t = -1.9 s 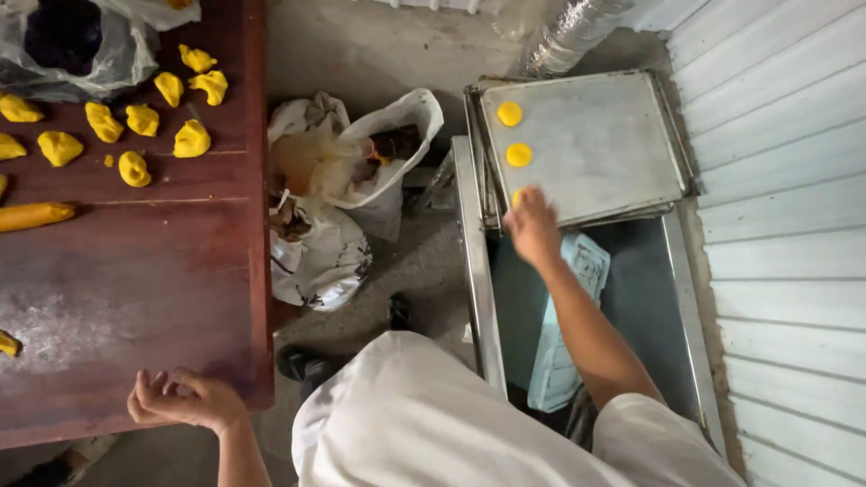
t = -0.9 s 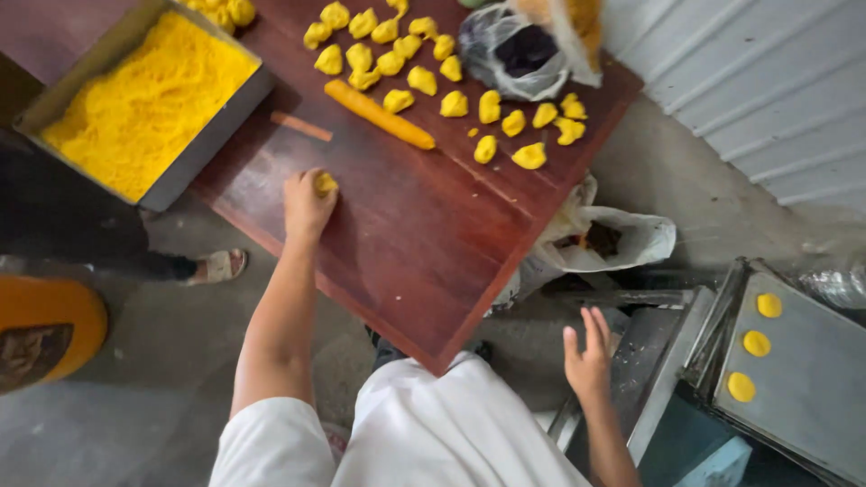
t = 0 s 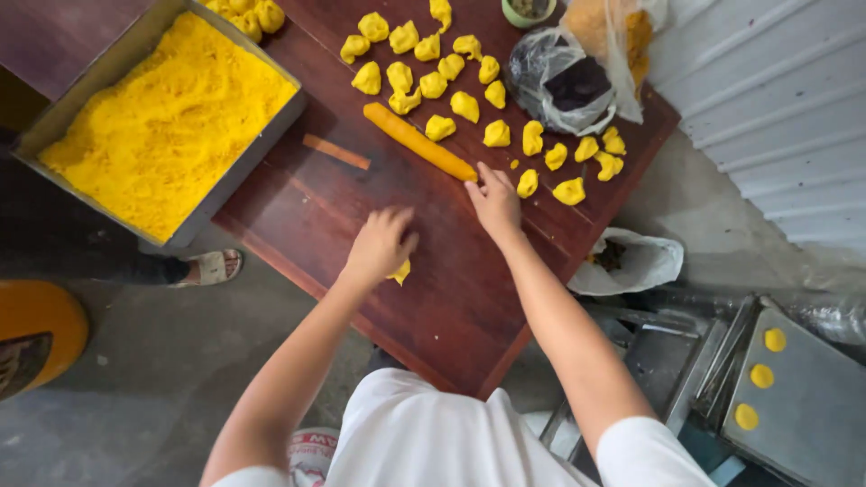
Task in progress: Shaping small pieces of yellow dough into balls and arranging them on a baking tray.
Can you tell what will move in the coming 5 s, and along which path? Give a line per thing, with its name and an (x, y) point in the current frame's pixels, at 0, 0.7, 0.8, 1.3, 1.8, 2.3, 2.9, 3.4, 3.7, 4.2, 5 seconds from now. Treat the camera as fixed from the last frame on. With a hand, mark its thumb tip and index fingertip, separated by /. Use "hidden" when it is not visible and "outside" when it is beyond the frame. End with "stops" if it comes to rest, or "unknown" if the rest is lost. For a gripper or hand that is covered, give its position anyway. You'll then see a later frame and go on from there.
yellow dough piece: (399, 269) (453, 287) (487, 296) (530, 360) (499, 365) (495, 367) (482, 372) (470, 357) (481, 361) (486, 357) (474, 329)
left hand: (408, 231)/(407, 208) (437, 278)/(440, 263) (462, 286)/(465, 270) (498, 326)/(492, 306) (479, 331)/(472, 321) (470, 330)/(468, 316) (472, 334)/(461, 317) (465, 333)/(451, 303) (477, 344)/(466, 319) (480, 337)/(472, 314) (458, 304)/(461, 285)
right hand: (469, 183)/(477, 165) (508, 240)/(495, 233) (506, 280)/(499, 266) (529, 355)/(527, 331) (501, 350)/(492, 334) (496, 347)/(480, 330) (485, 341)/(469, 325) (474, 323)/(460, 306) (484, 317)/(469, 300) (490, 312)/(475, 297) (470, 293)/(460, 276)

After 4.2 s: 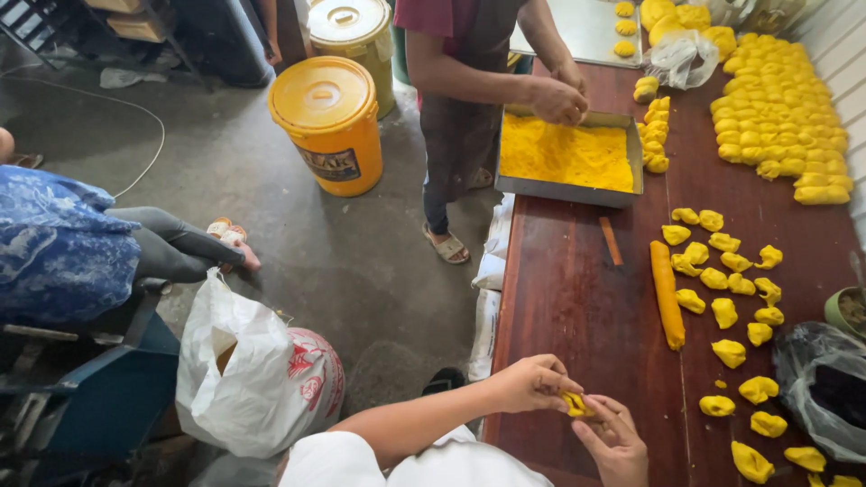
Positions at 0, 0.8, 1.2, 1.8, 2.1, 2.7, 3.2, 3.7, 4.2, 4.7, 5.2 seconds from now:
yellow dough piece: (576, 403) (564, 407) (562, 402) (595, 395) (609, 425) outside outside outside outside stops
yellow dough piece: (690, 300) (690, 300) (690, 300) (690, 300) (690, 300) (690, 300) (690, 300) (690, 300) (690, 300) (713, 306) (642, 337)
left hand: (565, 412)/(581, 394) (554, 400)/(575, 393) (551, 404)/(559, 394) (559, 400)/(560, 394) (536, 355)/(543, 336) (531, 358)/(537, 341) (510, 386)/(513, 370) (468, 401)/(472, 387) (425, 354)/(424, 335) (389, 304)/(384, 287) (587, 361)/(602, 333)
right hand: (579, 425)/(586, 400) (566, 412)/(576, 393) (561, 408)/(566, 396) (565, 410)/(566, 405) (546, 380)/(584, 363) (582, 475)/(588, 464) outside outside (691, 368)/(696, 361) (711, 313)/(719, 310) (621, 436)/(630, 424)

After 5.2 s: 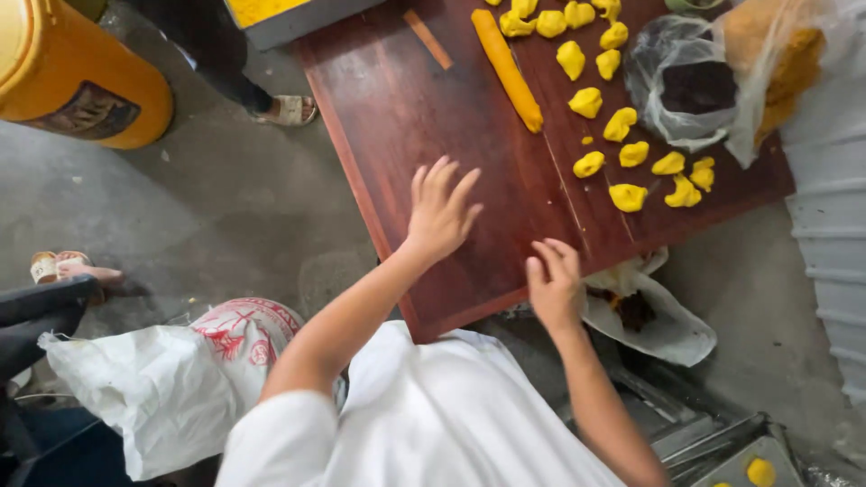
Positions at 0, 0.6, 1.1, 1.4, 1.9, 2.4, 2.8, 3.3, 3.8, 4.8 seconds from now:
yellow dough piece: (518, 150) (451, 242) (454, 236) (417, 251) (372, 275) (442, 296) (448, 285) (469, 292) (486, 281) (482, 271)
small orange filling piece: hidden hidden hidden hidden (470, 197) (445, 280) hidden hidden hidden hidden
left hand: (474, 213)/(471, 178) (495, 201)/(492, 170) (452, 244)/(445, 232) (419, 255)/(416, 237) (367, 277)/(366, 261) (445, 295)/(440, 272) (446, 274)/(447, 256) (462, 301)/(467, 268) (481, 285)/(483, 272) (476, 278)/(479, 271)
right hand: (532, 265)/(536, 249) (549, 202)/(557, 189) (526, 136)/(544, 127) (533, 130)/(545, 135) (479, 200)/(469, 193) (454, 296)/(455, 269) (462, 283)/(456, 262) (483, 296)/(477, 274) (486, 289)/(490, 275) (488, 280)/(488, 269)

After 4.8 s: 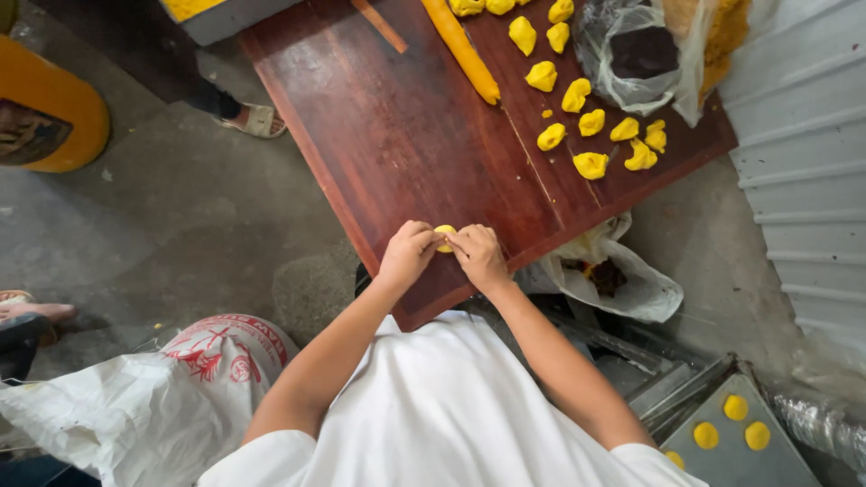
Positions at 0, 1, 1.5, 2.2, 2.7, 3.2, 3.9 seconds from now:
yellow dough piece: (444, 238) hidden hidden (529, 299) (708, 439) (727, 470) hidden
yellow dough piece: (541, 76) (541, 76) (541, 76) (541, 76) (541, 76) (541, 76) (515, 41)
left hand: (440, 247)/(442, 240) (305, 269)/(271, 255) (269, 258)/(235, 242) (370, 241)/(376, 229) (457, 268)/(467, 247) (403, 264)/(401, 242) (271, 229)/(250, 211)
right hand: (452, 247)/(451, 237) (414, 230)/(419, 191) unknown

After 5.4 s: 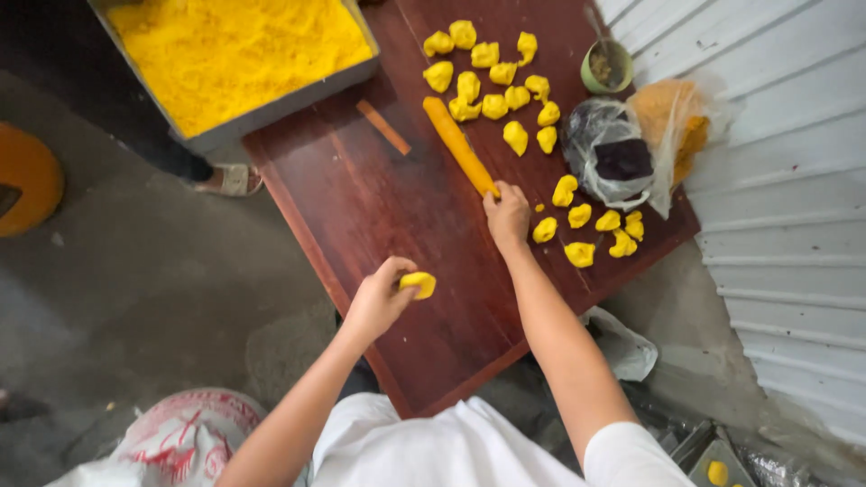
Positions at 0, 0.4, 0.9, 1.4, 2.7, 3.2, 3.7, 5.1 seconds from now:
yellow dough piece: (418, 284) (451, 268) (516, 383) (533, 438) (476, 377) (483, 377) (489, 378) hidden
left hand: (416, 290)/(411, 275) (443, 264)/(447, 254) (493, 340)/(492, 323) (496, 403)/(502, 373) (445, 361)/(446, 343) (421, 325)/(418, 307) (423, 327)/(413, 307) (423, 346)/(420, 330)
right hand: (490, 191)/(498, 181) (524, 258)/(515, 247) (505, 373)/(510, 341) (505, 388)/(504, 371) (467, 362)/(467, 342) (436, 344)/(455, 306) (455, 366)/(452, 356) (470, 228)/(488, 223)

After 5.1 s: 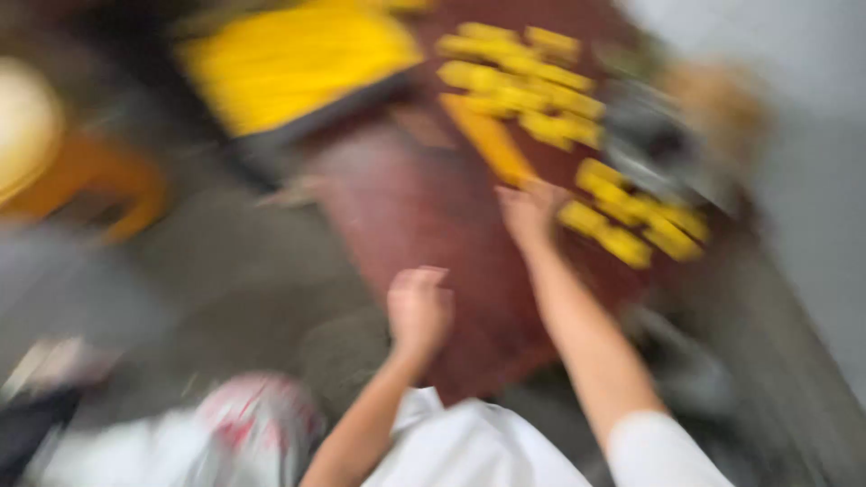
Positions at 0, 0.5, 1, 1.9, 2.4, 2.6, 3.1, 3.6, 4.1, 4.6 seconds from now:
yellow dough piece: hidden hidden hidden hidden (469, 307) (465, 309) (455, 312) (517, 338) (533, 355) (505, 336)
small orange filling piece: hidden hidden hidden (555, 373) (546, 341) (556, 356) (530, 342) (518, 330) hidden hidden
left hand: (444, 287)/(443, 271) (440, 313)/(438, 292) (427, 305)/(427, 284) (606, 145)/(606, 139) (487, 304)/(483, 268) (517, 297)/(523, 262) (454, 306)/(453, 294) (517, 339)/(520, 318) (522, 365)/(534, 335) (499, 353)/(505, 311)

